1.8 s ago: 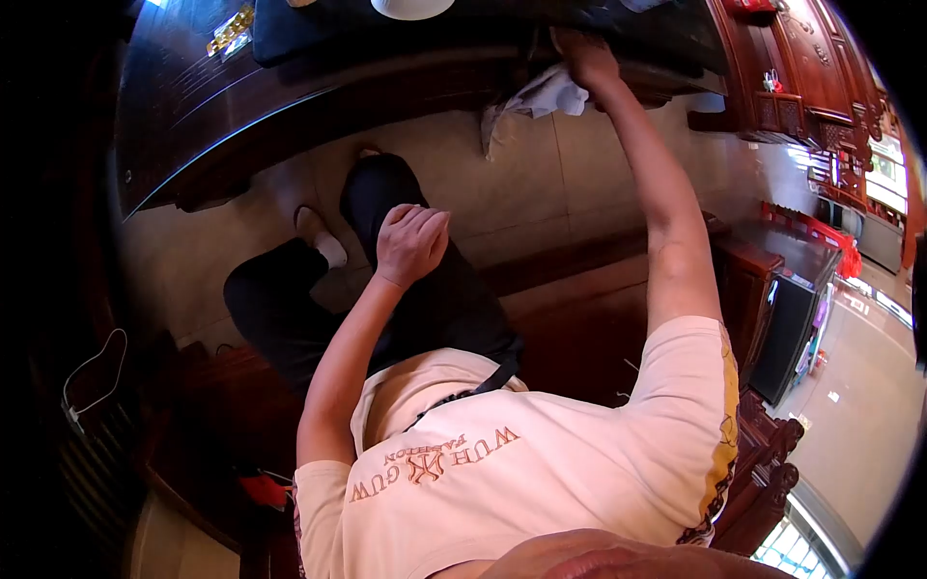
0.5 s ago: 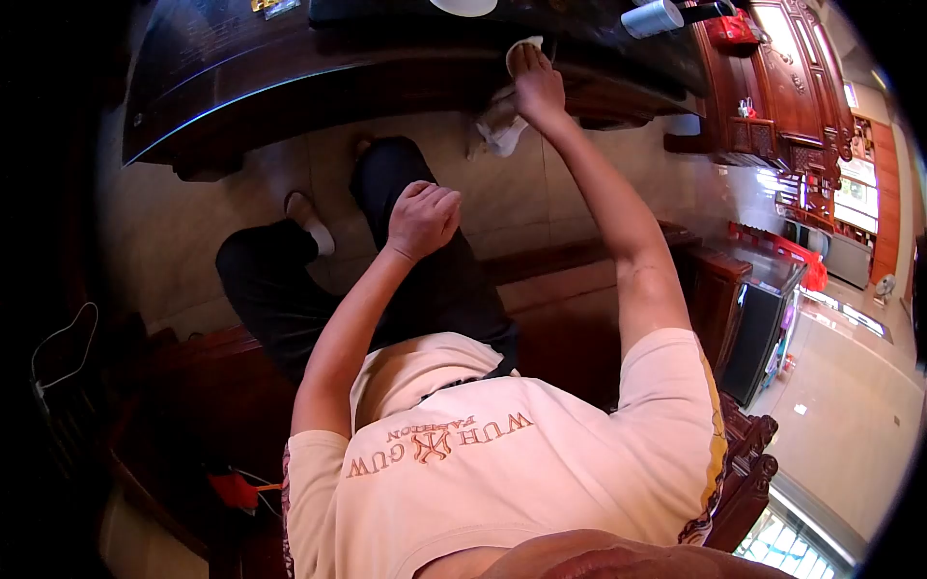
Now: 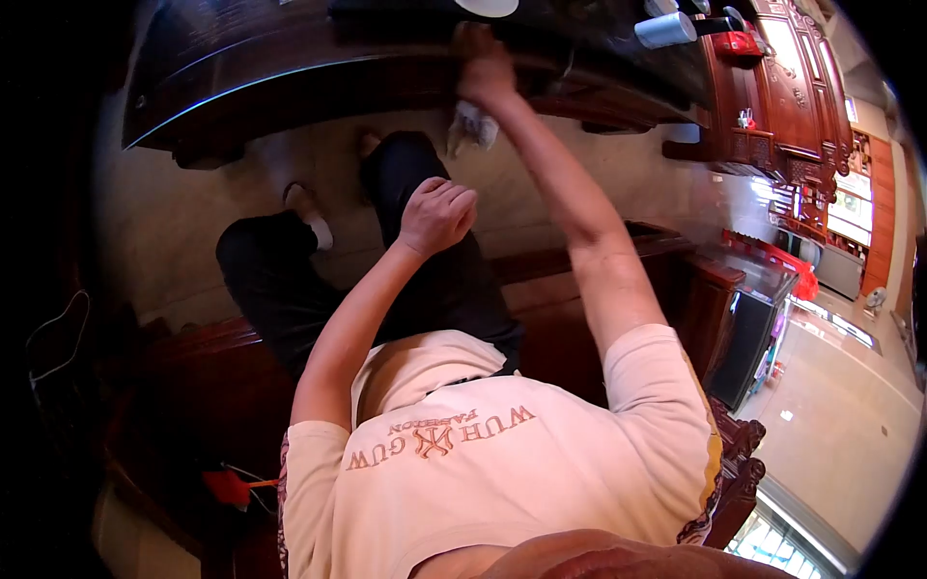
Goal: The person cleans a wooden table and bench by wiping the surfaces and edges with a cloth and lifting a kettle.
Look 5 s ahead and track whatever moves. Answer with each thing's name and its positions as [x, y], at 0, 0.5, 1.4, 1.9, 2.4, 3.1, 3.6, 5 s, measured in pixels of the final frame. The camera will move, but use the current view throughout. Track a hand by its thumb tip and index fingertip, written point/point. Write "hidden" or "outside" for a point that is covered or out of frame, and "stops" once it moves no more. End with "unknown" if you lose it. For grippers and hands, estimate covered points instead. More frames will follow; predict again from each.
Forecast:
white cleaning cloth: [472, 119] [499, 105] [434, 98] [471, 122] [500, 100] [543, 127] [563, 117] [632, 133]
right hand: [465, 67]/[463, 31] [532, 65]/[545, 38] [452, 67]/[430, 31] [483, 52]/[493, 27] [527, 52]/[537, 33] [588, 81]/[593, 62] [625, 88]/[631, 71] [678, 116]/[685, 107]

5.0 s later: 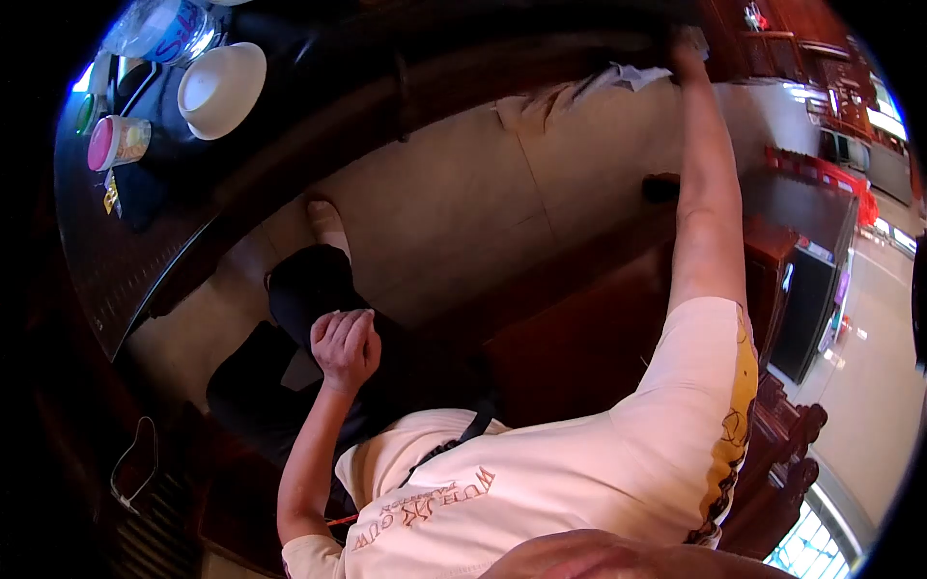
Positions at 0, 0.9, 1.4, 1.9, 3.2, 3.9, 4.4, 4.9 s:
white cleaning cloth: [611, 80] [564, 93] [448, 161] [427, 306] [423, 337] [499, 120] [557, 71] [650, 77]
left hand: [366, 323]/[369, 313] [383, 321]/[382, 316] [366, 335]/[365, 332] [386, 344]/[359, 318] [427, 357]/[427, 328] [363, 332]/[361, 327] [364, 322]/[363, 318] [380, 313]/[377, 312]
right hand: [663, 39]/[669, 24] [587, 49]/[588, 18] [454, 102]/[427, 68] [469, 308]/[441, 240] [441, 310]/[462, 292] [475, 106]/[458, 64] [559, 54]/[552, 20] [646, 41]/[646, 19]

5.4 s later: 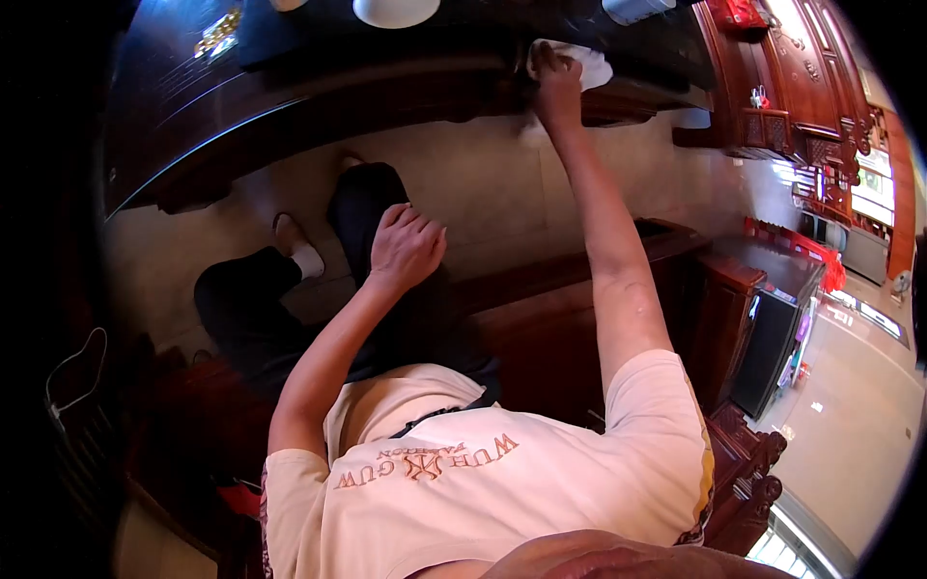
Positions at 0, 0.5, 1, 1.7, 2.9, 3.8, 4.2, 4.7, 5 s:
white cleaning cloth: [582, 69] [453, 95] [282, 116] [163, 146] [480, 233] [694, 312] [672, 305] stops
left hand: [443, 228]/[434, 232] [422, 240]/[414, 243] [404, 240]/[402, 239] [407, 254]/[394, 218] [467, 267]/[466, 260] [428, 259]/[415, 252] [420, 274]/[418, 266] [239, 291]/[220, 270] [231, 284]/[216, 280]
right hand: [537, 75]/[534, 62] [457, 82]/[456, 52] [243, 113]/[236, 93] [157, 182]/[141, 177] [503, 267]/[507, 233] [730, 354]/[737, 359] [580, 249]/[585, 240] [310, 235]/[311, 193] [310, 209]/[323, 176]

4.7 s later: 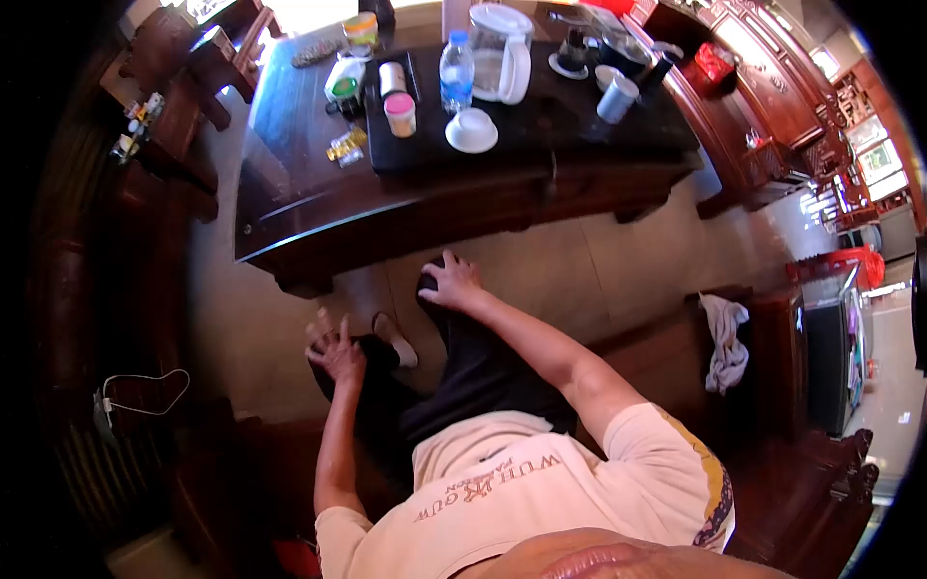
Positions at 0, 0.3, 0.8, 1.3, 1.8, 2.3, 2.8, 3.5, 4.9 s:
left hand: [356, 341]/[343, 319] [348, 336]/[332, 334] [333, 331]/[325, 332] stops
right hand: [424, 297]/[424, 267] [424, 277]/[432, 257] [432, 269]/[443, 260] [427, 272]/[440, 260] [427, 270]/[439, 262] [429, 268]/[440, 261] [429, 270]/[441, 262] [426, 268]/[439, 257] [428, 265]/[440, 254]

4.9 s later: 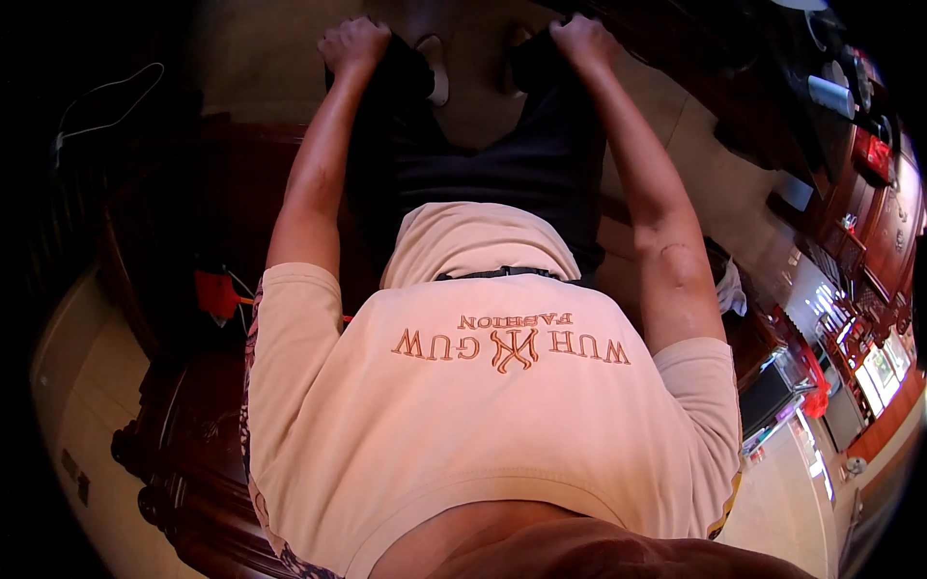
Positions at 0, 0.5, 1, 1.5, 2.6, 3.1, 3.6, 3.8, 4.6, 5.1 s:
left hand: [375, 25]/[361, 26] [372, 29]/[360, 32] [375, 27]/[365, 32] [375, 28]/[366, 32] [375, 24]/[365, 30] [375, 27]/[363, 33] [379, 23]/[361, 30] [380, 22]/[363, 25] [382, 30]/[356, 13] [406, 28]/[388, 6]
right hand: [557, 21]/[574, 21] [557, 19]/[567, 19] [557, 22]/[569, 23] [559, 22]/[572, 25] [561, 23]/[574, 28] [561, 20]/[571, 17] [625, 154]/[631, 147] [681, 239]/[689, 241] [695, 302]/[697, 307] [702, 285]/[700, 293]

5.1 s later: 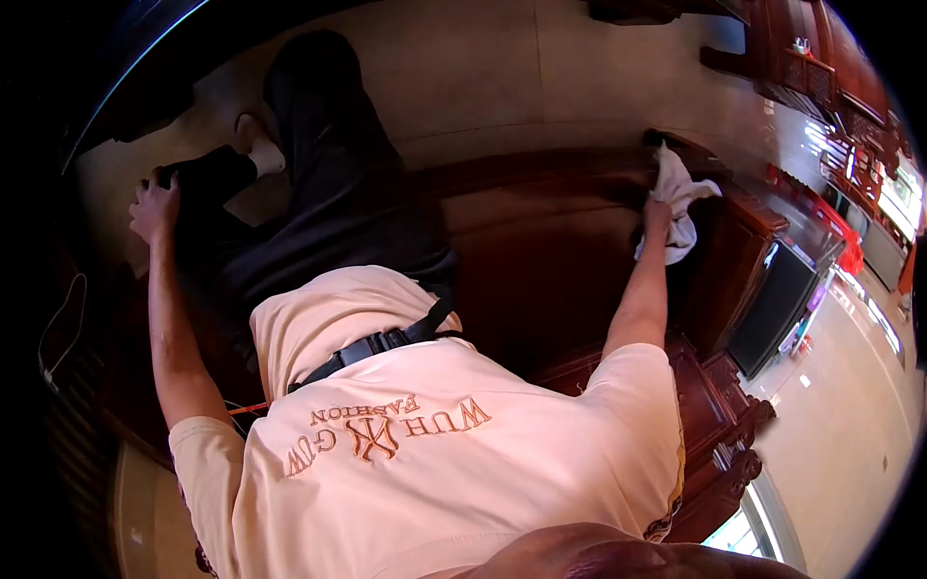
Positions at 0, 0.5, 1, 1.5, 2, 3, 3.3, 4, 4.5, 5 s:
white cleaning cloth: [675, 203] [602, 201] [406, 122] [105, 96] hidden outside outside [127, 62] [205, 31] [472, 83]
left hand: [171, 175]/[152, 168] [170, 180]/[153, 178] [172, 191]/[156, 188] [169, 194]/[158, 200] [167, 181]/[157, 187] [160, 179]/[152, 193] [166, 173]/[158, 190] stops
right hand: [651, 194]/[655, 204] [591, 202]/[628, 192] [442, 127]/[473, 76] unknown

